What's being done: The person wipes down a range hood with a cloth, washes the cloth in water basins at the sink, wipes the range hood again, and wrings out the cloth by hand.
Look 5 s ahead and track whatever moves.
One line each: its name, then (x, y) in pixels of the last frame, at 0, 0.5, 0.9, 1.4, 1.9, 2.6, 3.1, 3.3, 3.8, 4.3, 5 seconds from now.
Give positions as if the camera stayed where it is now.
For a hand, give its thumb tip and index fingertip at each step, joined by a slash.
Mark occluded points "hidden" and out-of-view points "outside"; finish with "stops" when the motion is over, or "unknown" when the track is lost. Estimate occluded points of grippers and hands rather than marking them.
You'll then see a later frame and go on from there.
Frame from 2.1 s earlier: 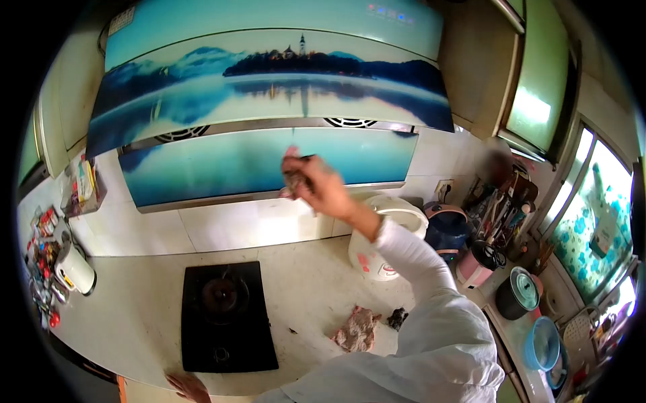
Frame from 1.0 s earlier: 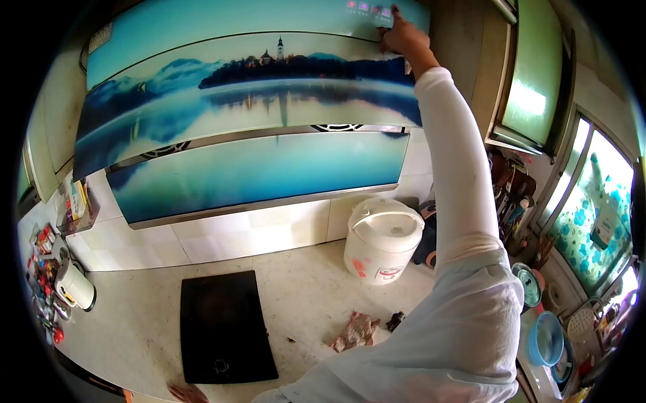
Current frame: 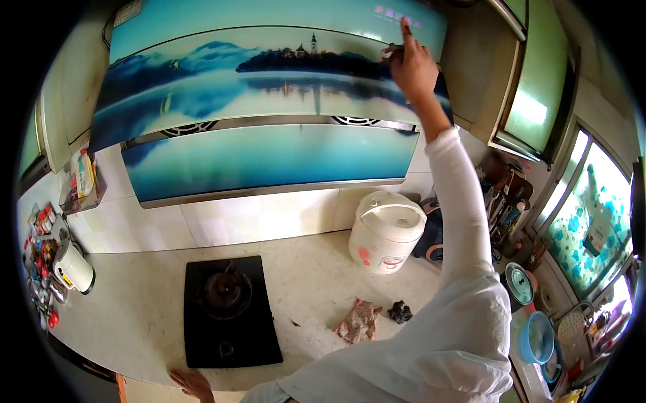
dirty pink-brown cloth: (393, 55) (408, 51) (412, 50) (393, 41) (262, 161) (255, 120) (221, 122) (264, 104) hidden hidden hidden
right hand: (400, 53)/(405, 21) (405, 44)/(412, 23) (410, 43)/(419, 23) (407, 33)/(406, 13) (277, 165)/(266, 164) (262, 124)/(252, 121) (239, 124)/(224, 122) (262, 86)/(264, 78) (229, 75)/(230, 66) (197, 89)/(192, 79) (280, 66)/(261, 60)

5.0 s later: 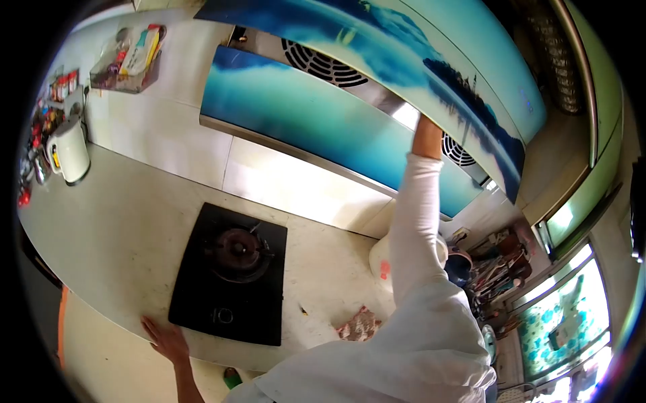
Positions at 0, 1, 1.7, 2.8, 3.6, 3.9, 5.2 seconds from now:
dirty pink-brown cloth: hidden hidden (263, 37) (241, 36) (200, 15) (253, 25) (385, 85)
right hand: (458, 89)/(448, 71) (386, 17)/(372, 2) (304, 1)/outside (274, 28)/(263, 21) (211, 10)/(213, 12) (269, 23)/(270, 24) (399, 80)/(396, 76)

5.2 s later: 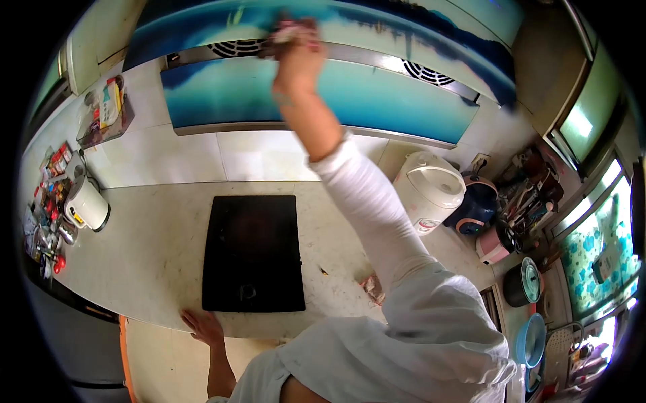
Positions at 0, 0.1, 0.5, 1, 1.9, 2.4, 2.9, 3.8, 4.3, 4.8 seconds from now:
dirty pink-brown cloth: (289, 36) (254, 33) (407, 57) (506, 108) (494, 90) (505, 111) (494, 99) (529, 111) (479, 35) (495, 27)
right hand: (297, 26)/(298, 23) (266, 26)/(264, 26) (423, 53)/(419, 46) (514, 107)/(515, 107) (493, 99)/(497, 90) (500, 119)/(510, 115) (497, 95)/(498, 93) (521, 109)/(526, 110) (479, 41)/(478, 31) (496, 34)/(491, 24)

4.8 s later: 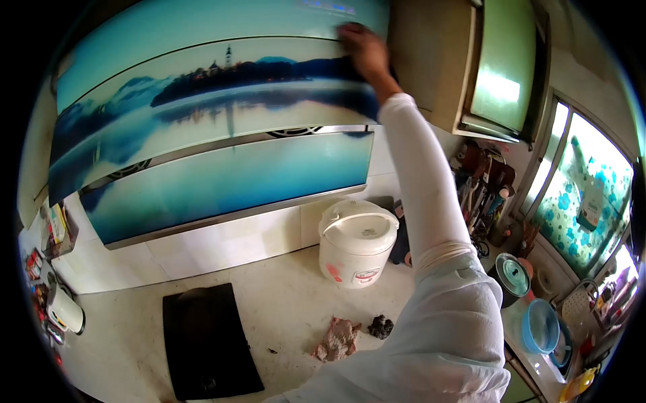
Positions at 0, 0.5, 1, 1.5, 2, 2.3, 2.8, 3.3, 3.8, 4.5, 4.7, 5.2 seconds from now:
dirty pink-brown cloth: (349, 35) (154, 96) (218, 69) (286, 25) (216, 20) outside (54, 143) (57, 130) (162, 86) (151, 133) (284, 149) (358, 130)
left hand: (182, 402)/(168, 402) (179, 402)/(162, 400) (178, 402)/(164, 401) outside/(160, 402) outside/(162, 402) outside/(162, 402) outside/(160, 401) outside/(162, 401) outside/(164, 402) outside/(167, 401) (184, 402)/(169, 400) (197, 401)/(181, 399)
right hand: (352, 43)/(344, 35) (151, 119)/(149, 108) (215, 79)/(213, 69) (265, 31)/(265, 23) (213, 29)/(213, 19) (222, 1)/outside (60, 139)/(58, 138) (57, 125)/(61, 121) (162, 94)/(158, 82) (158, 138)/(142, 123) (284, 164)/(274, 151) (353, 138)/(351, 127)

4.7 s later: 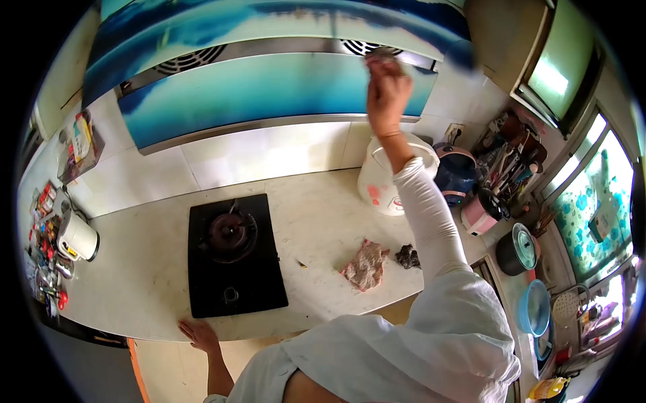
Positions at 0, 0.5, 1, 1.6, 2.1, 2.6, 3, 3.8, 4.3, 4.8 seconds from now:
dirty pink-brown cloth: (381, 60) (428, 66) (362, 79) (169, 102) (316, 126) (133, 170) (305, 234) (533, 338) (547, 327) (551, 335)
left hand: (199, 322)/(183, 319) (214, 319)/(197, 317) (214, 318)/(197, 318) (215, 324)/(196, 316) (180, 325)/(166, 316) (182, 325)/(168, 315) (172, 322)/(162, 313) (519, 316)/(519, 311) (548, 319)/(546, 319) (552, 329)/(552, 326)
right hand: (375, 74)/(372, 60) (422, 72)/(422, 63) (369, 94)/(363, 82) (176, 124)/(166, 113) (306, 117)/(304, 117) (129, 163)/(127, 163) (320, 222)/(309, 223) (543, 343)/(537, 331) (551, 330)/(548, 328) (552, 341)/(551, 341)

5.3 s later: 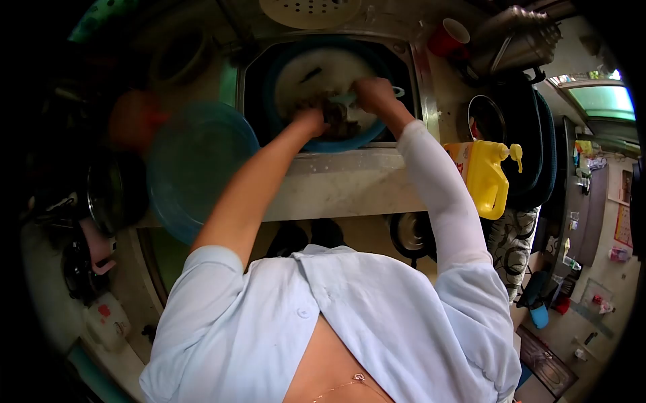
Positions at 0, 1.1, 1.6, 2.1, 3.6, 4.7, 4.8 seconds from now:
dirty pink-brown cloth: (331, 113) (324, 113) (321, 102) (321, 88) (323, 98) (318, 87) (308, 92)
light blue handled brush: (365, 96) (415, 119) (396, 122) hidden hidden hidden hidden
left hand: (323, 122)/(321, 99) (308, 99)/(294, 96) (306, 94)/(313, 99) (318, 97)/(322, 95) (314, 87)/(320, 89) (308, 77)/(325, 78) (309, 77)/(324, 78)
right hand: (362, 99)/(358, 94) (413, 136)/(416, 137) (323, 101)/(331, 93) (322, 77)/(329, 74) (331, 79)/(336, 81) (312, 96)/(321, 77) (303, 96)/(311, 81)

